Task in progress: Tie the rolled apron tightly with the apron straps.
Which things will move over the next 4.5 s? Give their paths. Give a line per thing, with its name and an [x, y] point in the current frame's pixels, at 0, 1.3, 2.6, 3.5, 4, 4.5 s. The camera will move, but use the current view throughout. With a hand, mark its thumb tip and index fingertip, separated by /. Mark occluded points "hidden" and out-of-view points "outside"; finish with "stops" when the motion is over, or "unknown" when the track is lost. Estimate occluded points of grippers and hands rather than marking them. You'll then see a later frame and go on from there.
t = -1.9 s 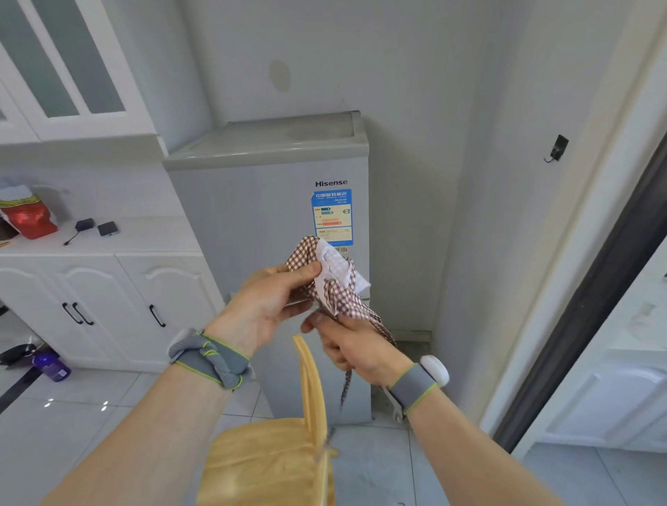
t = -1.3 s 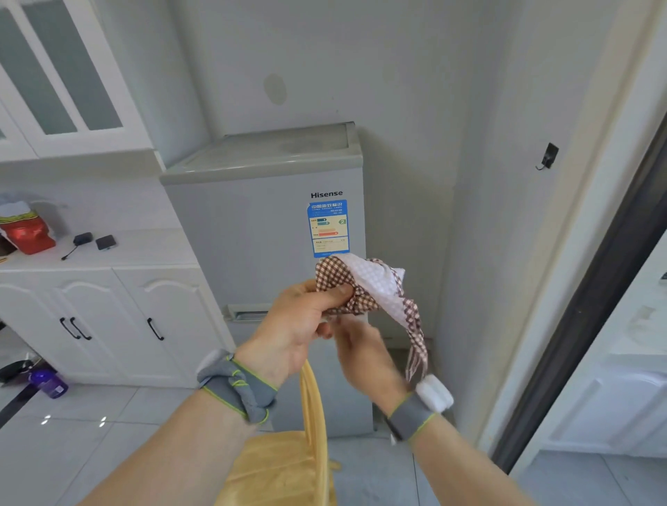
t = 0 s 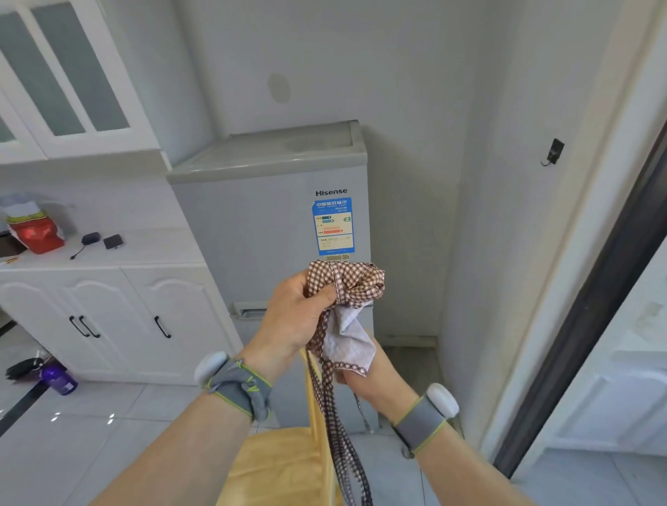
brown and white checkered apron: [346, 297] [373, 292] [360, 293] [369, 301] [367, 314] [378, 335]
left hand: [336, 286]/[338, 279] [363, 284]/[364, 284] [352, 286]/[352, 287] [360, 299]/[361, 301] [361, 315]/[351, 312] [383, 328]/[376, 316]
right hand: [334, 366]/[323, 343] [416, 289]/[434, 302] [348, 337]/[364, 315] [360, 351]/[361, 331] [367, 357]/[377, 362] [392, 310]/[391, 312]

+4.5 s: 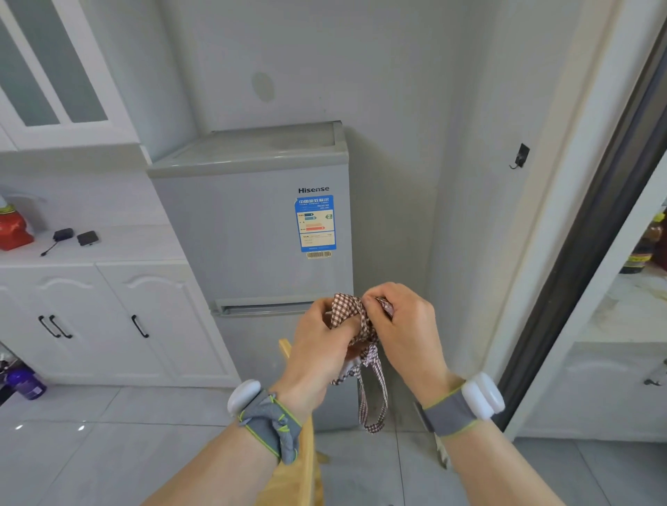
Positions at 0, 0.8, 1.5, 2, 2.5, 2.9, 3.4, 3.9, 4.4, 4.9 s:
brown and white checkered apron: [354, 323] [349, 314] [349, 307] [336, 305] [350, 338] [328, 342] [371, 332] [345, 319] [349, 327] [357, 343]
left hand: [360, 317]/[353, 305] [353, 304]/[350, 295] [344, 301]/[340, 297] [326, 313]/[323, 306] [344, 340]/[358, 330] [339, 335]/[343, 330] [382, 337]/[383, 340] [347, 308]/[366, 313] [345, 304]/[364, 319] [361, 325]/[355, 334]
right hand: [368, 299]/[367, 301] [362, 307]/[357, 305] [360, 304]/[357, 301] [353, 292]/[365, 313] [382, 277]/[370, 306] [387, 286]/[382, 311] unknown

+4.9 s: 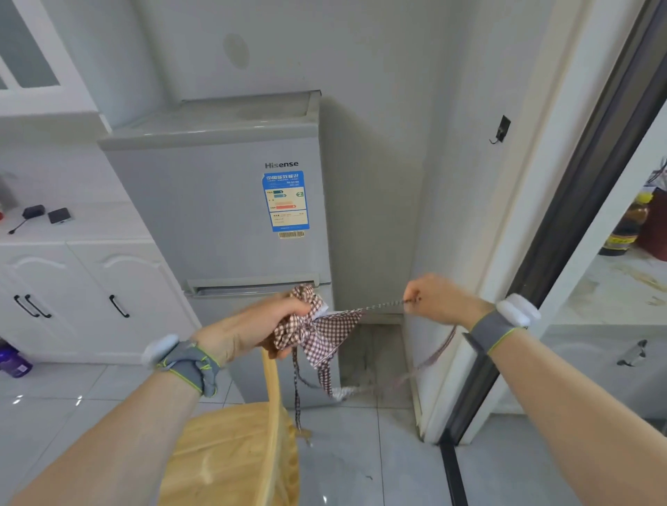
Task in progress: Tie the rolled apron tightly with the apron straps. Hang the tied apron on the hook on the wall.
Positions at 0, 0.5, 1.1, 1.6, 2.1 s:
brown and white checkered apron: [313, 329] [353, 294] [426, 275] [437, 219] [431, 218]
left hand: [311, 311]/[309, 320] [353, 339]/[331, 300] [428, 175]/[431, 180] [479, 120]/[475, 123] [480, 157]/[480, 160]
right hand: [403, 307]/[404, 307] [437, 143]/[442, 148] [454, 174]/[452, 173] [499, 124]/[492, 114] [477, 168]/[487, 160]

